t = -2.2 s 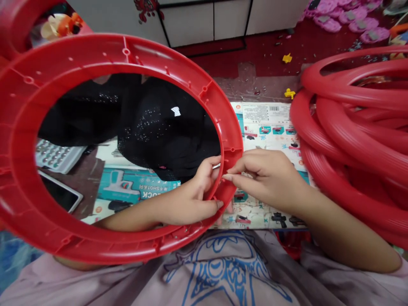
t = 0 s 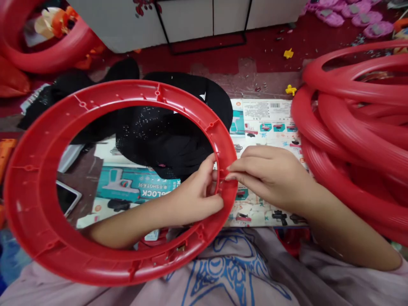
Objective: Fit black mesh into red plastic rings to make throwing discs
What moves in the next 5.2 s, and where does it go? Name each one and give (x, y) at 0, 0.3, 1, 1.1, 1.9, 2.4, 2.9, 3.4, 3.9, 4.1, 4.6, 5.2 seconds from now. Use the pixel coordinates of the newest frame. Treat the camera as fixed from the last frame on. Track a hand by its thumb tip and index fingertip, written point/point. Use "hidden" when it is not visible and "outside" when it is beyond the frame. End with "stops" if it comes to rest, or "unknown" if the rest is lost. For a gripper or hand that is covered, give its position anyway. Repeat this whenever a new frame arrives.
red plastic ring: (121, 181) (122, 182) (112, 178) (111, 188) (128, 192) (115, 194) (120, 194) (123, 197) (120, 193) stops
left hand: (225, 200)/(232, 159) (225, 210)/(233, 160) (229, 197)/(233, 162) (229, 199)/(232, 157) (233, 218)/(240, 170) (228, 204)/(230, 178) (223, 217)/(231, 187) (228, 196)/(228, 175) (228, 219)/(237, 182) (231, 213)/(238, 177) (225, 193)/(226, 173) (227, 212)/(232, 184)
right hand: (232, 173)/(230, 176) (230, 174)/(229, 179) (231, 173)/(228, 176) (235, 170)/(227, 175) (231, 181)/(245, 185) (228, 185)/(232, 187) (228, 178)/(224, 182) (227, 180)/(224, 182) (229, 182)/(227, 186) (229, 179)/(230, 184) (227, 175)/(224, 177) (230, 178)/(224, 185)

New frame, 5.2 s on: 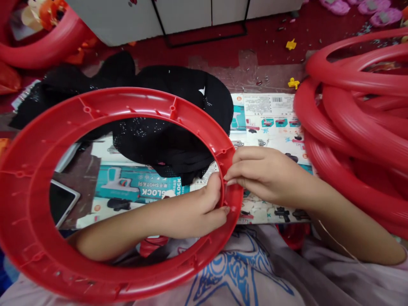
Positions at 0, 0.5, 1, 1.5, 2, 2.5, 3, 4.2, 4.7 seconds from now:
red plastic ring: (119, 194) (124, 197) (119, 197) (122, 198) (124, 198) (129, 195) (125, 196) (130, 197) (131, 198)
left hand: (229, 210)/(234, 181) (236, 209)/(236, 174) (230, 193)/(226, 169) (230, 208)/(230, 184) (231, 214)/(232, 184) (240, 210)/(240, 178) (228, 199)/(226, 175) (230, 221)/(234, 191) (232, 217)/(233, 192)
right hand: (233, 175)/(227, 183) (231, 173)/(228, 181) (233, 172)/(231, 176) (234, 170)/(228, 176) (234, 170)/(229, 175) (234, 172)/(233, 178) (232, 173)/(228, 175) (234, 180)/(233, 185) (234, 182)/(239, 187)

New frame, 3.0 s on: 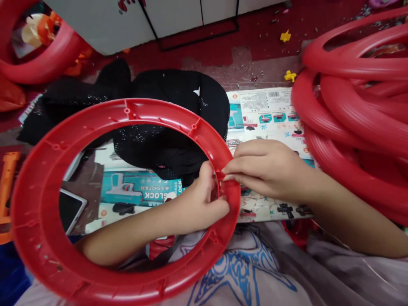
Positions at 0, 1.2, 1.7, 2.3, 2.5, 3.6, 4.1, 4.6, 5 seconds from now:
red plastic ring: (126, 201) (130, 203) (131, 204) (131, 206) (132, 207) (134, 209) (136, 205) (140, 209) (133, 202)
left hand: (228, 199)/(225, 175) (231, 220)/(234, 191) (233, 217)/(233, 192) (229, 219)/(232, 190) (232, 219)/(234, 187) (231, 220)/(235, 193) (237, 217)/(239, 184) (237, 188)/(231, 168) (226, 192)/(232, 173)
right hand: (229, 173)/(226, 175) (232, 180)/(232, 184) (232, 181)/(238, 186) (233, 185)/(242, 191) (229, 184)/(234, 187) (238, 187)/(246, 197) (234, 181)/(239, 188) (234, 178)/(237, 185) (233, 173)/(229, 175)

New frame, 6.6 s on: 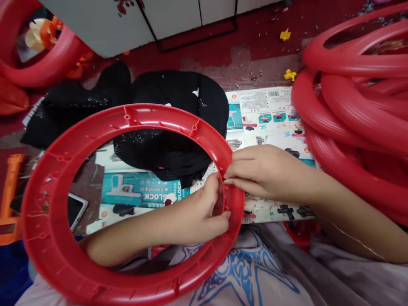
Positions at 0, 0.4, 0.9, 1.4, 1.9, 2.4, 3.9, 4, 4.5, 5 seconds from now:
red plastic ring: (133, 204) (124, 205) (148, 165) (134, 217) (139, 218) (135, 216) (141, 212) (139, 211) (139, 212) (144, 211)
left hand: (229, 215)/(233, 184) (234, 190)/(229, 167) (219, 195)/(214, 159) (228, 221)/(233, 184) (239, 198)/(234, 173) (230, 203)/(235, 177) (233, 217)/(237, 188) (234, 218)/(236, 187) (234, 220)/(235, 181) (243, 203)/(240, 178)
right hand: (228, 179)/(228, 180) (225, 181)/(230, 183) (220, 183)/(222, 176) (230, 181)/(227, 185) (230, 185)/(234, 189) (234, 186)/(232, 186) (236, 186)/(236, 187) (234, 185)/(235, 186) (231, 185)/(240, 189) (234, 181)/(242, 185)

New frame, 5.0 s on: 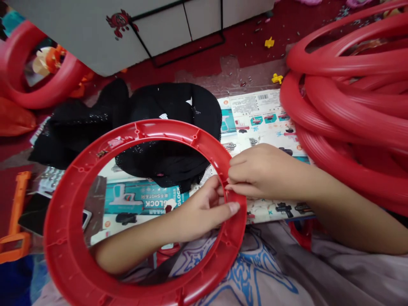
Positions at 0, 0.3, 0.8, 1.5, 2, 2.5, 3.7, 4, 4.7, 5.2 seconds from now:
red plastic ring: (145, 217) (140, 219) (142, 221) (143, 221) (143, 225) (140, 216) (138, 208) (141, 211) (142, 213) (141, 217)
left hand: (240, 203)/(237, 179) (226, 192)/(224, 173) (226, 210)/(230, 189) (230, 216)/(232, 195) (228, 181)/(224, 167) (229, 201)/(233, 185) (225, 209)/(232, 191) unknown
right hand: (230, 183)/(239, 186) (229, 173)/(231, 177) (226, 173)/(223, 180) (225, 173)/(225, 182) (224, 176)/(226, 181) (225, 177)/(223, 179) (226, 173)/(227, 178) (226, 178)/(230, 185) (227, 180)/(231, 190) (228, 173)/(229, 180)

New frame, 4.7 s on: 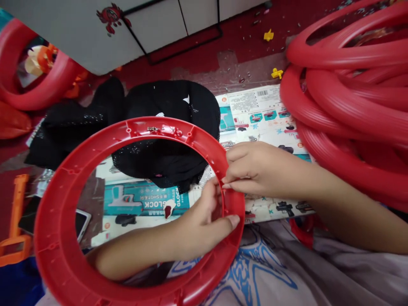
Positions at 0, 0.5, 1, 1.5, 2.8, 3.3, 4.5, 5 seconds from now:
left hand: (237, 211)/(235, 179) (230, 210)/(228, 185) (231, 217)/(231, 180) (237, 211)/(234, 181) (238, 202)/(236, 186) (228, 209)/(231, 186) (232, 213)/(231, 196) (230, 205)/(230, 189)
right hand: (227, 182)/(231, 191) (227, 174)/(228, 181) (227, 173)/(226, 181) (225, 175)/(226, 183) (226, 181)/(231, 186) (225, 174)/(224, 178) (222, 174)/(223, 181) (226, 188)/(233, 194)

